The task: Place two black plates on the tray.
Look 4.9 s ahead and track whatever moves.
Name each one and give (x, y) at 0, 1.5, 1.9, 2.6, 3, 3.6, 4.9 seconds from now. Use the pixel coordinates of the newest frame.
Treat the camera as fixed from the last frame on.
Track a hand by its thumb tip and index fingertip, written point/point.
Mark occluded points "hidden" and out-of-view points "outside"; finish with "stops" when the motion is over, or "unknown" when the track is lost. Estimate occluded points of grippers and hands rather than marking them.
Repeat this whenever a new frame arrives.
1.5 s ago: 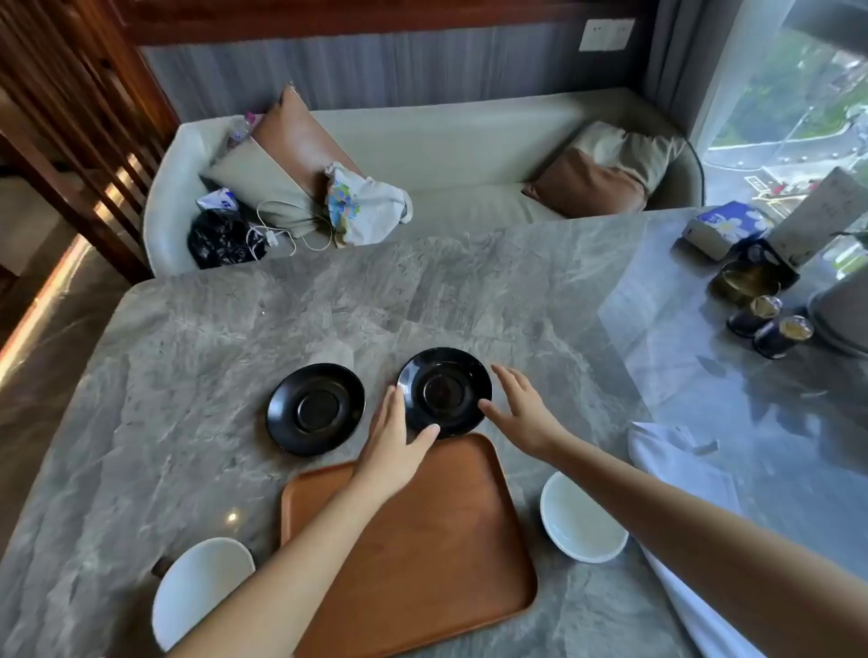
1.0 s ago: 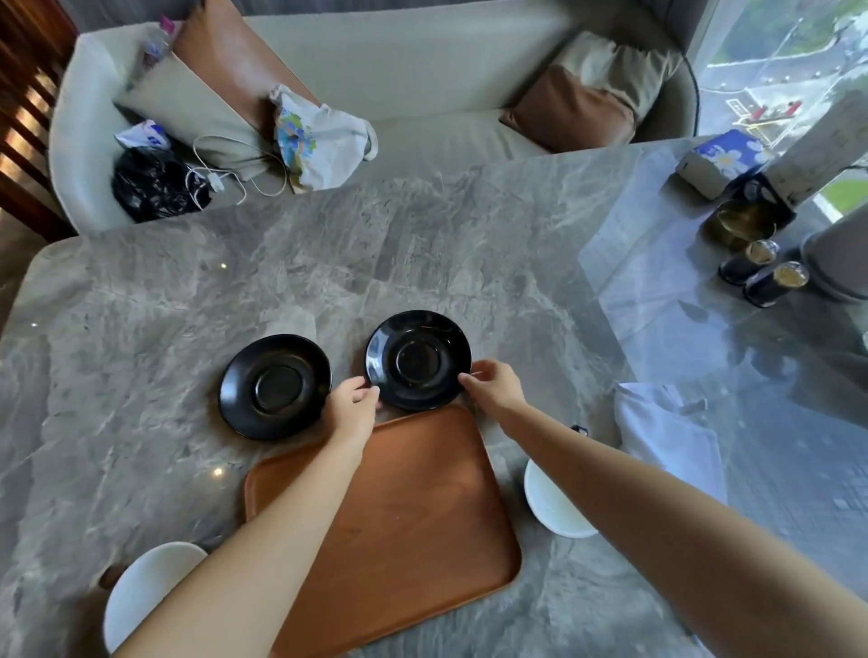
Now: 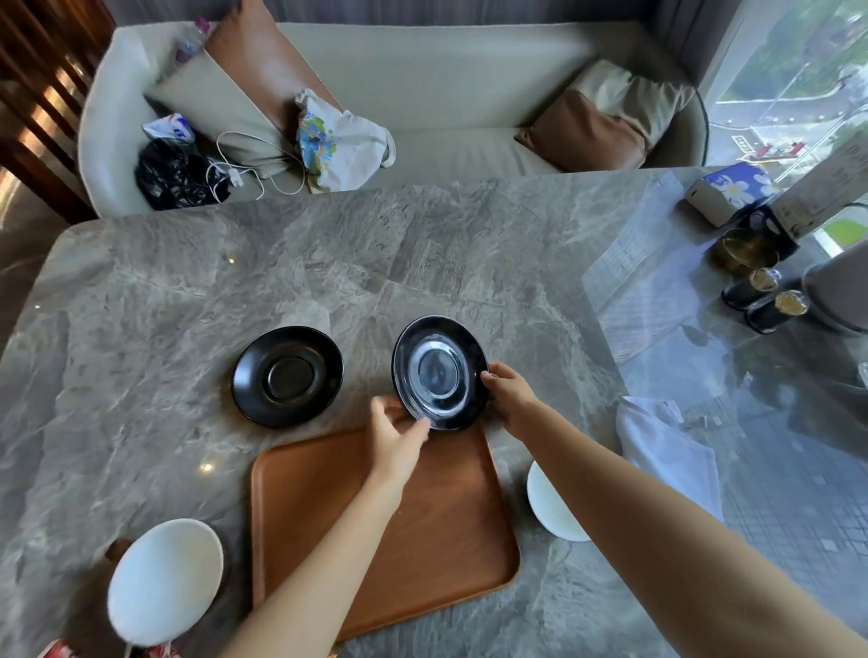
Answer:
glossy black saucer: (439, 373) (442, 458) stops
matte black saucer: (287, 377) (287, 377) (287, 377) (289, 376) (286, 378) (303, 440) (305, 497)
left hand: (424, 421)/(407, 403) (404, 489)/(399, 509) (273, 422)/(278, 434) (250, 413)/(244, 402) (252, 422)/(243, 410) (318, 496)/(325, 491) (307, 557)/(328, 583)
right hand: (480, 378)/(476, 377) (485, 424)/(473, 416) (418, 384)/(406, 379) (336, 396)/(338, 382) (340, 394)/(338, 378) (343, 388)/(317, 382) (329, 432)/(327, 424)

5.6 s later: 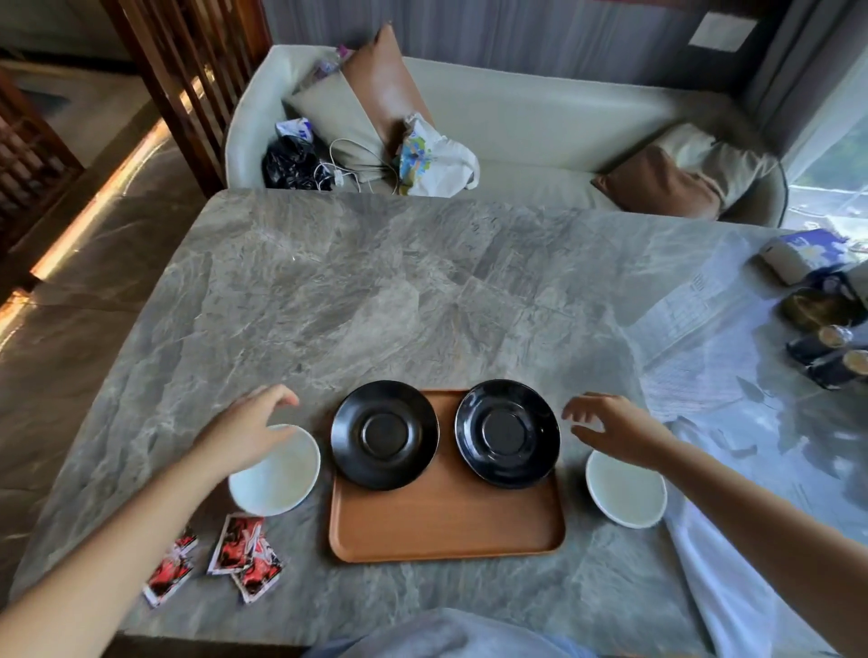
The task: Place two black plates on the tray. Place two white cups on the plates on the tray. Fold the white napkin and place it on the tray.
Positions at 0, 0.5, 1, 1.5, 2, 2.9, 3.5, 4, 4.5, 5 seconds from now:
white cup with brown outside: (274, 471) (284, 456) (286, 452) (286, 450) (312, 445) (383, 428) (386, 423) stops
white cup with black outside: (625, 487) (627, 481) (625, 486) (620, 489) (605, 455) (520, 420) stops
left hand: (289, 432)/(292, 410) (251, 448)/(229, 465) (259, 468)/(259, 502) (278, 481)/(280, 513) (297, 480)/(296, 514) (373, 457)/(374, 486) (373, 442)/(390, 476) (378, 471)/(383, 484) (407, 457)/(394, 401) (626, 472)/(631, 408)
right hand: (574, 428)/(563, 422) (653, 467)/(664, 484) (632, 505)/(644, 548) (607, 520)/(617, 551) (595, 488)/(611, 526) (519, 445)/(519, 477) (510, 438)/(505, 472) (515, 469)/(508, 483) (545, 474)/(560, 424) (673, 501)/(701, 449)

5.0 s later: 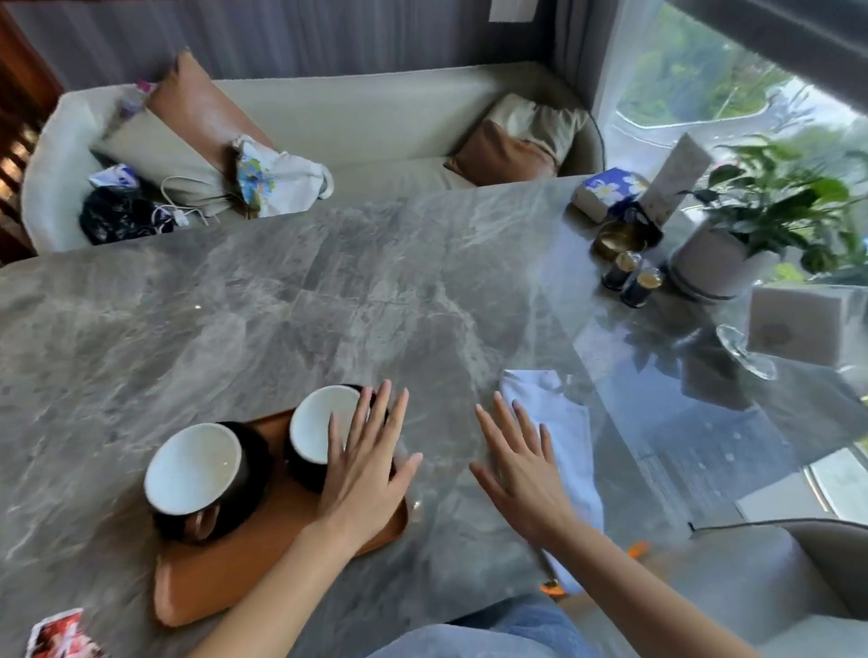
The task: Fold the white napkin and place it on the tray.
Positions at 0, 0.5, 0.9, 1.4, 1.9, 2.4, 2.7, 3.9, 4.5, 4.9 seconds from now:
white cloth napkin: (563, 461) (563, 461) (548, 461) (568, 463) (573, 378) (580, 214) (540, 318) (516, 411) (509, 413) (505, 417)
left hand: (416, 448)/(399, 388) (539, 402)/(524, 356) (532, 408)/(518, 380) (546, 429)/(535, 422) (490, 362)/(500, 361) (443, 190)/(457, 208) (431, 313)/(447, 319) (423, 397)/(429, 415) (419, 398)/(426, 413) (498, 432)/(481, 404)
right hand: (472, 459)/(482, 404) (564, 418)/(566, 375) (570, 423)/(553, 393) (593, 383)/(579, 375) (620, 305)/(612, 309) (666, 160)/(656, 177) (616, 271)/(608, 284) (567, 342)/(569, 353) (563, 348)/(558, 344) (507, 422)/(492, 393)

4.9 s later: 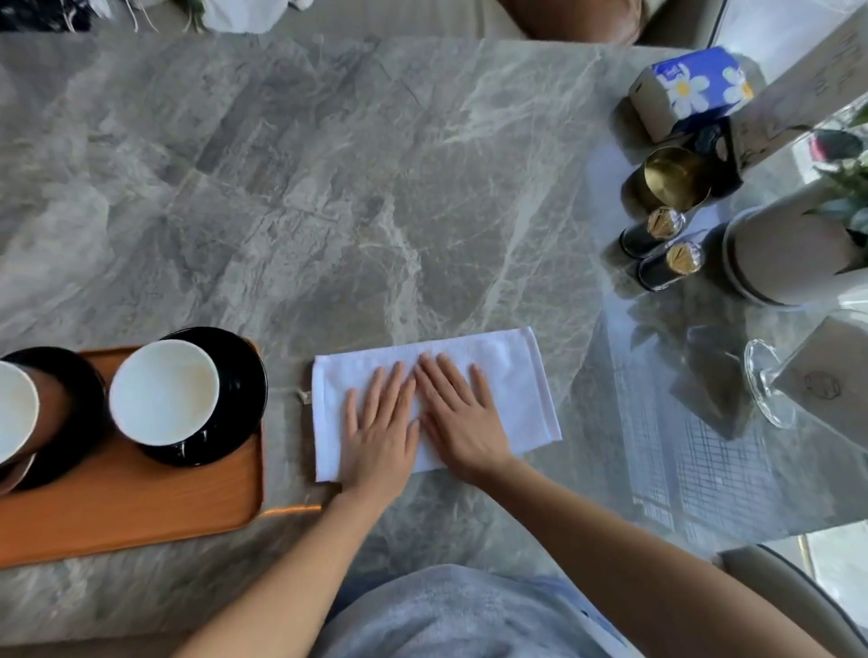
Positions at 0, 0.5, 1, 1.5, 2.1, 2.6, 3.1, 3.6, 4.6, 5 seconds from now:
white cloth napkin: (431, 400) (430, 400) (419, 401) (426, 385) (438, 405) (437, 409) (436, 405) (437, 393) (441, 447) (445, 439)
left hand: (412, 421)/(405, 378) (391, 416)/(365, 375) (427, 458)/(448, 421) (385, 444)/(399, 441) (394, 436)/(399, 371) (410, 538)/(408, 502) (406, 509)/(403, 505) (389, 428)/(385, 450) (392, 396)/(392, 405) (390, 393)/(394, 382)
right hand: (424, 414)/(420, 370) (494, 393)/(498, 346) (469, 379)/(441, 345) (466, 373)/(439, 337) (474, 432)/(477, 366) (495, 511)/(498, 501) (506, 498)/(496, 493) (494, 443)/(498, 435) (497, 399)/(483, 412) (502, 396)/(507, 382)

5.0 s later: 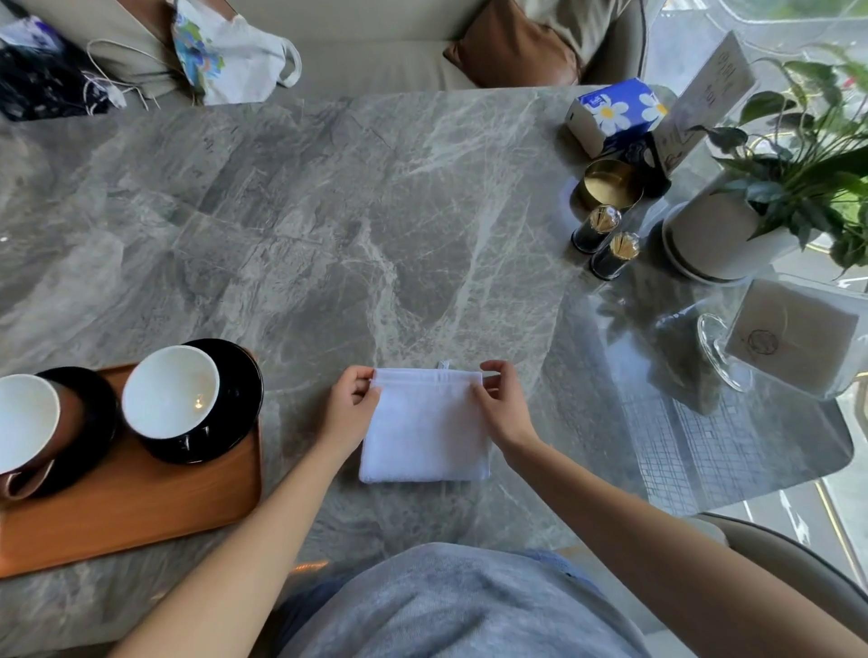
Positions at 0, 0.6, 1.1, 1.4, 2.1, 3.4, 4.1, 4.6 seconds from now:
left hand: (374, 387)/(377, 377) (362, 385)/(369, 375) (409, 435)/(404, 397) (406, 440)/(384, 398) (409, 442)/(388, 395) (366, 464)/(390, 433) (375, 441)/(374, 438) (378, 400)/(373, 415)
right hand: (475, 379)/(480, 368) (472, 390)/(477, 361) (422, 429)/(421, 385) (431, 440)/(436, 386) (436, 441)/(438, 384) (474, 477)/(460, 449) (490, 433)/(478, 412) (486, 400)/(478, 372)

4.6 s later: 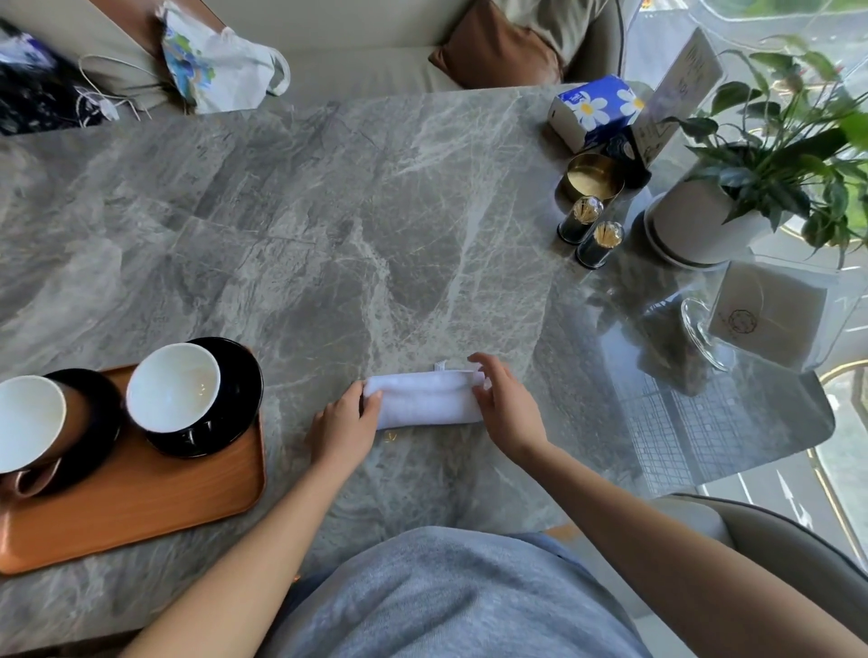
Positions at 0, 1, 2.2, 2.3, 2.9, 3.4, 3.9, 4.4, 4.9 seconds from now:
white cloth napkin: (426, 399) (426, 392) (425, 392) (425, 392) (427, 392) (422, 397) (313, 461) (196, 492) (186, 490)
left hand: (375, 389)/(370, 405) (374, 387)/(364, 400) (429, 425)/(414, 370) (434, 425)/(415, 365) (394, 404)/(374, 395) (397, 387)/(396, 385) (258, 447)/(267, 422) (141, 490)/(151, 487) (131, 485)/(133, 472)
right hand: (479, 386)/(471, 359) (477, 374)/(466, 367) (435, 392)/(437, 351) (437, 392)/(438, 351) (449, 408)/(434, 375) (458, 387)/(453, 364) (364, 438)/(357, 433) (247, 454)/(241, 454) (236, 455)/(251, 443)

